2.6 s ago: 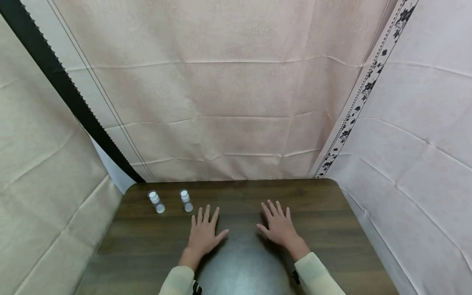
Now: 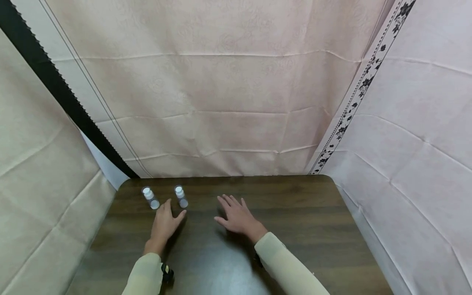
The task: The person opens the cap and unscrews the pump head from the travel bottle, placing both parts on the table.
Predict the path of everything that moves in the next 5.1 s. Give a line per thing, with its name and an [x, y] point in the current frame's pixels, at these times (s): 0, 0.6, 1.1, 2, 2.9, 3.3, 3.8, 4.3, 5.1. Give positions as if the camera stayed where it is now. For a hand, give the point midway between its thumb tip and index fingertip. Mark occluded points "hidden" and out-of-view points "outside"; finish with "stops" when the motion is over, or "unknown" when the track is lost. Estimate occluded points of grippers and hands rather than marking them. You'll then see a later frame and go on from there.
small clear travel bottle: [182, 200] [182, 200] [182, 200] [189, 199] [213, 208] [220, 210] [229, 212] [239, 215] [242, 216]
clear plastic cap: [178, 188] [178, 188] [179, 188] [188, 189] [215, 196] [228, 198] [242, 205] [251, 212] [255, 213]
white pump head: [179, 192] [179, 192] [180, 192] [188, 192] [215, 199] [226, 201] [239, 207] [247, 213] [251, 214]
left hand: [176, 205] [180, 199] [183, 198] [191, 199] [216, 205] [224, 207] [231, 211] [237, 214] [239, 215]

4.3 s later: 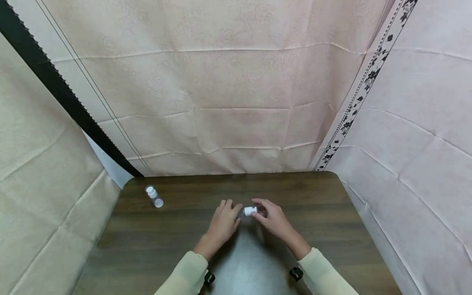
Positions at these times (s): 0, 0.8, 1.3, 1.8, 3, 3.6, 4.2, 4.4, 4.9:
small clear travel bottle: [241, 213] [244, 215] [245, 215] [228, 214] stops
clear plastic cap: [254, 211] [258, 211] [258, 211] [264, 209] [262, 196] [256, 197] stops
white pump head: [250, 211] [253, 212] [253, 213] [238, 211] stops
left hand: [240, 212] [241, 213] [242, 215] [227, 214] [228, 213] [228, 215] stops
right hand: [250, 207] [253, 210] [254, 211] [264, 208] [258, 195] [254, 195] stops

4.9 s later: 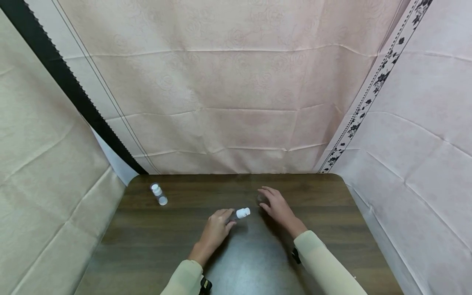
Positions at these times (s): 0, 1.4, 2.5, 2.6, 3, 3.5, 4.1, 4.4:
small clear travel bottle: [233, 216] [247, 219] [250, 221] stops
white pump head: [243, 213] [256, 218] [260, 220] stops
left hand: [234, 217] [245, 219] [248, 221] stops
right hand: [258, 197] [257, 216] [257, 220] [258, 220] [260, 216] [260, 219] [260, 218] [261, 213]

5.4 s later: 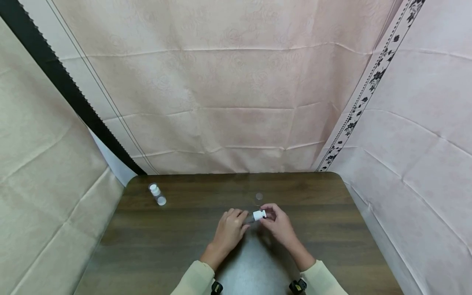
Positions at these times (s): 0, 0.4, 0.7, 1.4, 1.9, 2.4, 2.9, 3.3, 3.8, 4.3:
white pump head: [259, 215] [260, 214] [260, 215] [259, 215] [260, 214] [260, 214] [260, 211] [264, 208] [272, 202] [272, 200]
right hand: [259, 214] [259, 211] [261, 211] [258, 215] [258, 214] [256, 214] [258, 211] [263, 208] [272, 202] [272, 199]

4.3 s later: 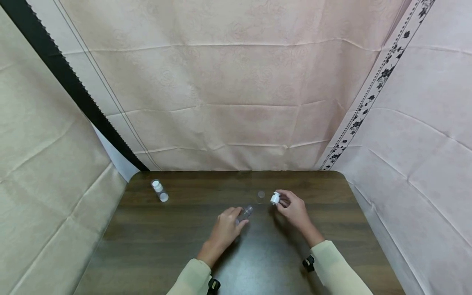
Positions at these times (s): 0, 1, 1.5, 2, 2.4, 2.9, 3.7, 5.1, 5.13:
small clear travel bottle: [244, 213] [237, 213] [237, 215] [235, 214] [234, 207] [235, 193] [236, 190] [239, 196] [239, 196]
left hand: [243, 216] [237, 215] [236, 216] [235, 215] [235, 207] [235, 193] [237, 190] [228, 193] [227, 193]
right hand: [274, 198] [277, 197] [276, 198] [277, 197] [279, 197] [284, 192] [280, 196] [279, 210] [279, 210]

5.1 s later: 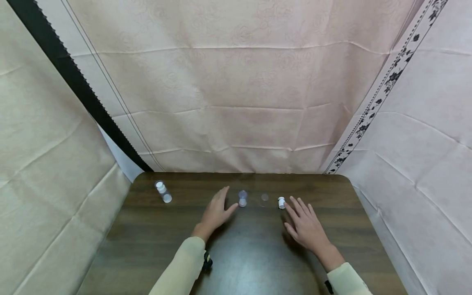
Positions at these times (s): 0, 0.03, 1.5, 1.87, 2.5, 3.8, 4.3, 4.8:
small clear travel bottle with white pump: [164, 192] [164, 192] [164, 192] [164, 192] [164, 192] [167, 192] [173, 192] [189, 195]
left hand: [231, 195] [230, 195] [179, 205] [161, 204] [157, 192] [165, 191] [174, 190] [189, 196]
right hand: [283, 213] [283, 213] [242, 215] [227, 219] [213, 219] [212, 228] [222, 227] [240, 220]

